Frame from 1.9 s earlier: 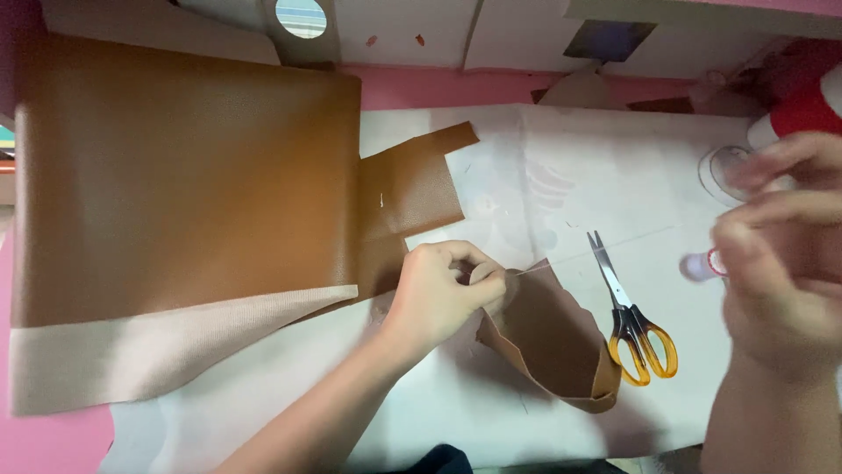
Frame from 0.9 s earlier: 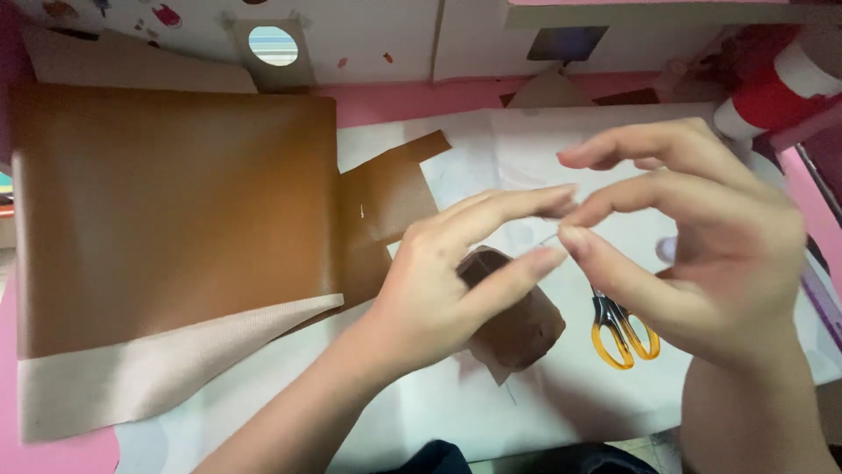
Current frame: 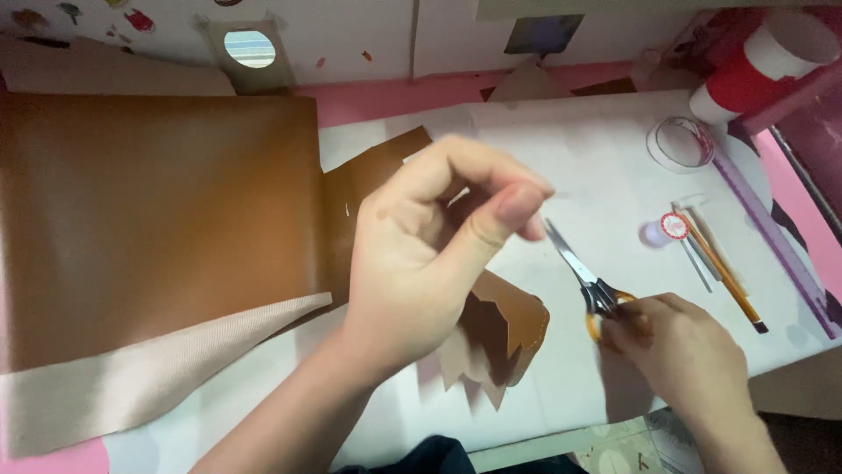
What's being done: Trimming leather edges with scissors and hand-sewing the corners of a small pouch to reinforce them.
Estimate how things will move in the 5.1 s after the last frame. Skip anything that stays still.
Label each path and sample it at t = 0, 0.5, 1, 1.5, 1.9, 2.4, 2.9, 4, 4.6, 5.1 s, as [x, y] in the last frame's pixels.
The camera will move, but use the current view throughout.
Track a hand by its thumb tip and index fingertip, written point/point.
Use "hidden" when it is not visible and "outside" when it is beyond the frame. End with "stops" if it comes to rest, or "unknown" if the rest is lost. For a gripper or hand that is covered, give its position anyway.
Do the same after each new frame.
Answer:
orange-handled scissors: [596, 292] [556, 376] [498, 318] [591, 272] [593, 267] [620, 258] stops
small stitched brown leather pouch: [495, 336] [495, 336] [495, 336] [495, 336] [495, 336] [444, 348] [496, 208] [476, 121] [483, 152] [484, 152]
sewing needle with white thread: [549, 195] [548, 160] [546, 182] [395, 162] [399, 204] [395, 212] hidden hidden hidden hidden
left hand: [520, 190]/[530, 192] [525, 163]/[527, 173] [523, 187]/[527, 196] [390, 175]/[395, 184] [393, 205]/[393, 217] [385, 201]/[399, 191] [441, 231]/[440, 167] [442, 184]/[469, 187] [448, 203]/[469, 193] [453, 203]/[468, 191]
right hand: [605, 323]/[618, 322] [624, 400]/[594, 441] [574, 317]/[498, 397] [572, 312]/[590, 317] [609, 308]/[621, 260] [465, 363]/[448, 296] [503, 192]/[480, 177] [468, 212]/[463, 192] [498, 196]/[490, 210] [493, 205]/[484, 193]

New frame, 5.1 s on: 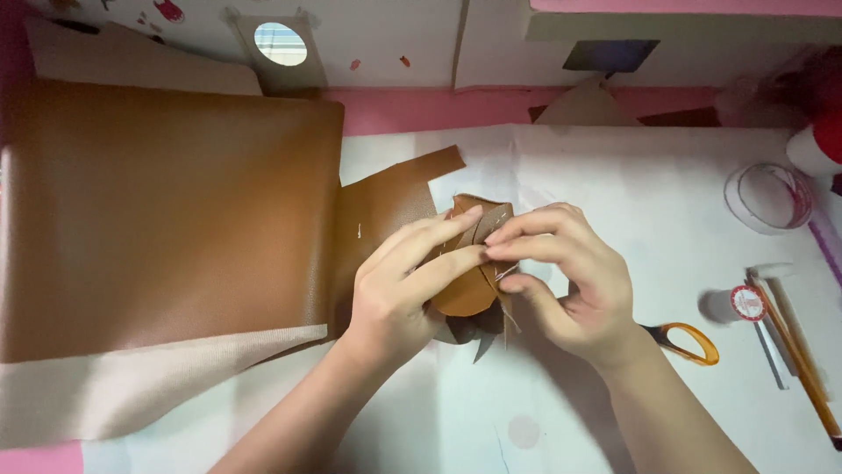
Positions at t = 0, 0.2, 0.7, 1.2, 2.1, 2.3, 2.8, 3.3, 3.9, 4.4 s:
small stitched brown leather pouch: [474, 267] [478, 268] [460, 260] [463, 260] [465, 264] [460, 260] [453, 256] [453, 259] [456, 267] [446, 249]
left hand: [464, 255]/[483, 246] [479, 262]/[490, 252] [445, 266]/[481, 243] [466, 255]/[486, 249] [461, 248]/[487, 247] [449, 241]/[482, 238] [461, 242]/[473, 232] [455, 242]/[469, 236] [464, 251]/[473, 236] [420, 247]/[461, 226]
right hand: [509, 270]/[500, 254] [525, 260]/[515, 267] [490, 301]/[524, 262] [528, 251]/[523, 257] [545, 232]/[520, 252] [526, 243]/[515, 247] [484, 297]/[521, 254] [480, 265]/[500, 246] [498, 258]/[503, 262] [509, 277]/[521, 284]

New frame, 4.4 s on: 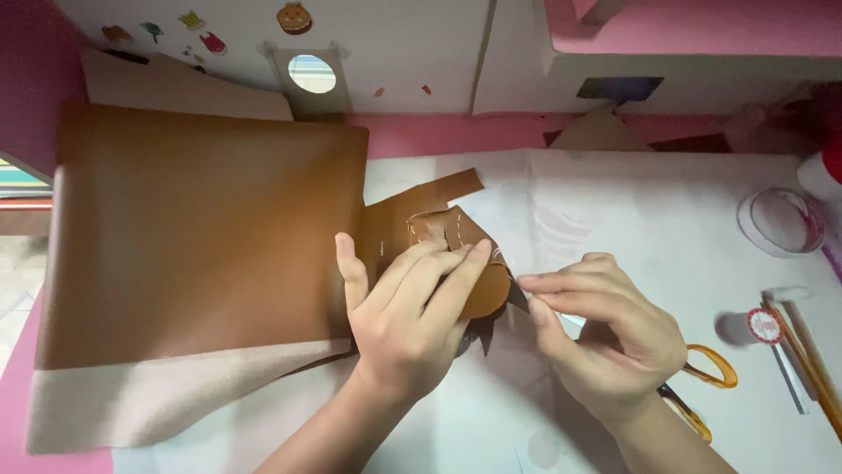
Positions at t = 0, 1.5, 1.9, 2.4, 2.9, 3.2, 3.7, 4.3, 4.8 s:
small stitched brown leather pouch: [466, 270] [459, 256] [473, 263] [466, 402] [471, 392] [462, 395] [465, 388] [467, 393] [459, 384]
left hand: [446, 268]/[484, 249] [453, 270]/[485, 253] [472, 282]/[499, 263] [477, 327]/[503, 302] [496, 321]/[512, 295] [510, 311]/[518, 305] [502, 293]/[503, 289] [511, 306]/[510, 300] [470, 270]/[481, 264]
right hand: [529, 298]/[541, 305] [507, 301]/[515, 288] [516, 293]/[525, 285] [520, 302]/[528, 315] [525, 290]/[541, 307] [531, 290]/[549, 314] [506, 297]/[491, 271] [523, 282]/[523, 292] [525, 253]/[523, 271]

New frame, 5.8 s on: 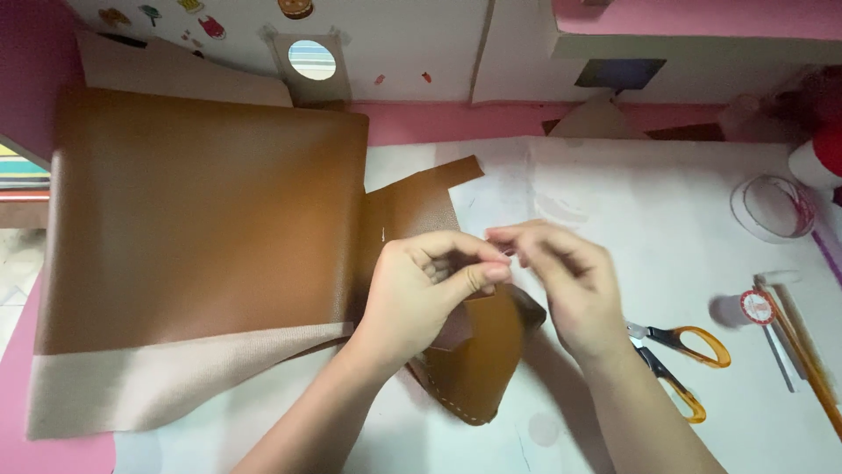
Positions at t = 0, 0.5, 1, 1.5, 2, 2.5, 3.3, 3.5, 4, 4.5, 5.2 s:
small stitched brown leather pouch: [476, 350] [467, 343] [471, 341] [474, 340] [471, 339] [475, 335] [489, 319] [488, 319] [499, 312] stops
left hand: [505, 268]/[503, 255] [488, 251]/[484, 238] [474, 255]/[479, 252] [473, 255]/[478, 257] [493, 263]/[499, 276] [485, 253]/[488, 259] [473, 244]/[472, 264] [471, 243]/[471, 262] [475, 263]/[499, 264] [463, 274]/[493, 287] [492, 248]/[505, 255]
right hand: [520, 245]/[494, 234] [481, 272]/[482, 264] [490, 267]/[491, 267] [494, 268]/[493, 270] [493, 269]/[496, 258] [526, 250]/[531, 251] [550, 221]/[557, 227] [556, 217]/[564, 223] [570, 198]/[577, 204] [529, 182]/[531, 190] [539, 185]/[550, 189]

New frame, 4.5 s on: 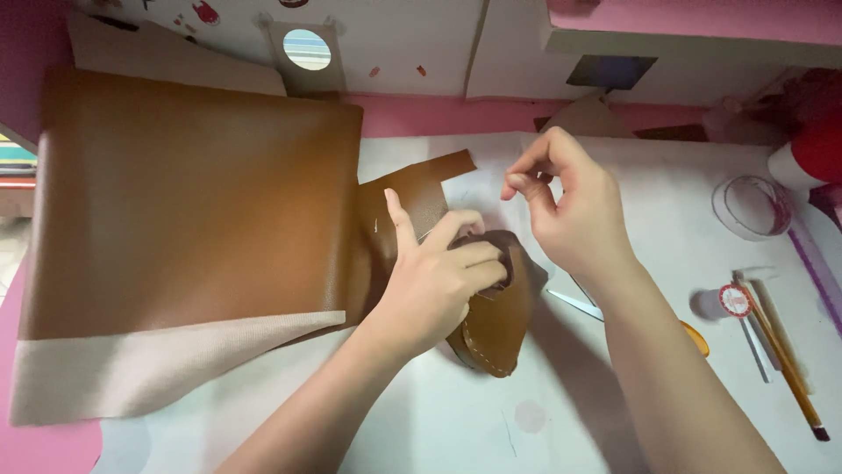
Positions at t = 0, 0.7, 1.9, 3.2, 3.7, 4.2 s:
orange-handled scissors: [689, 336] [689, 336] [657, 358] [504, 311] [596, 308] [591, 352]
small stitched brown leather pouch: [497, 303] [494, 305] [491, 317] [475, 306] [464, 299] [464, 299]
left hand: [455, 265]/[484, 278] [485, 238]/[497, 245] [474, 226]/[477, 221] [481, 242]/[485, 244] [462, 225]/[455, 202] [533, 294]/[527, 256]
right hand: [521, 175]/[524, 183] [531, 177]/[542, 181] [675, 405]/[689, 373] [534, 322]/[520, 387] [580, 358]/[605, 349] [529, 302]/[518, 298]

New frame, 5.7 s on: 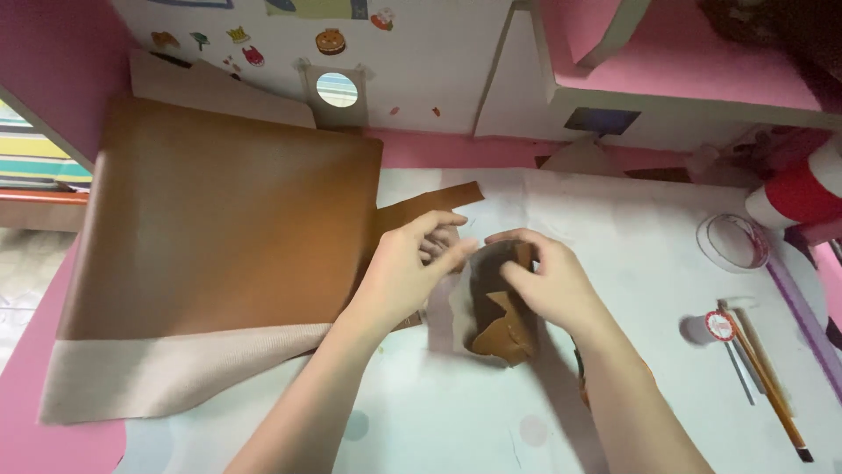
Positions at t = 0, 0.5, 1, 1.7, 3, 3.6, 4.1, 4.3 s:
orange-handled scissors: [581, 375] [581, 375] [581, 375] [581, 375] [581, 375] [581, 375] [581, 375] [600, 348]
small stitched brown leather pouch: [497, 305] [496, 297] [536, 281] [497, 232] [493, 220] [518, 246] [542, 267] [551, 276]
left hand: [467, 248]/[469, 226] [473, 247]/[485, 227] [524, 261]/[495, 229] [478, 215]/[444, 194] [484, 238]/[453, 195] [511, 270]/[516, 223] [533, 287]/[541, 257] [541, 294]/[545, 261]
right hand: [503, 273]/[486, 239] [502, 249]/[495, 246] [534, 227]/[536, 209] [512, 251]/[519, 211] [539, 232]/[560, 185] [527, 244]/[521, 239] [623, 384]/[632, 365] [624, 396]/[634, 372]

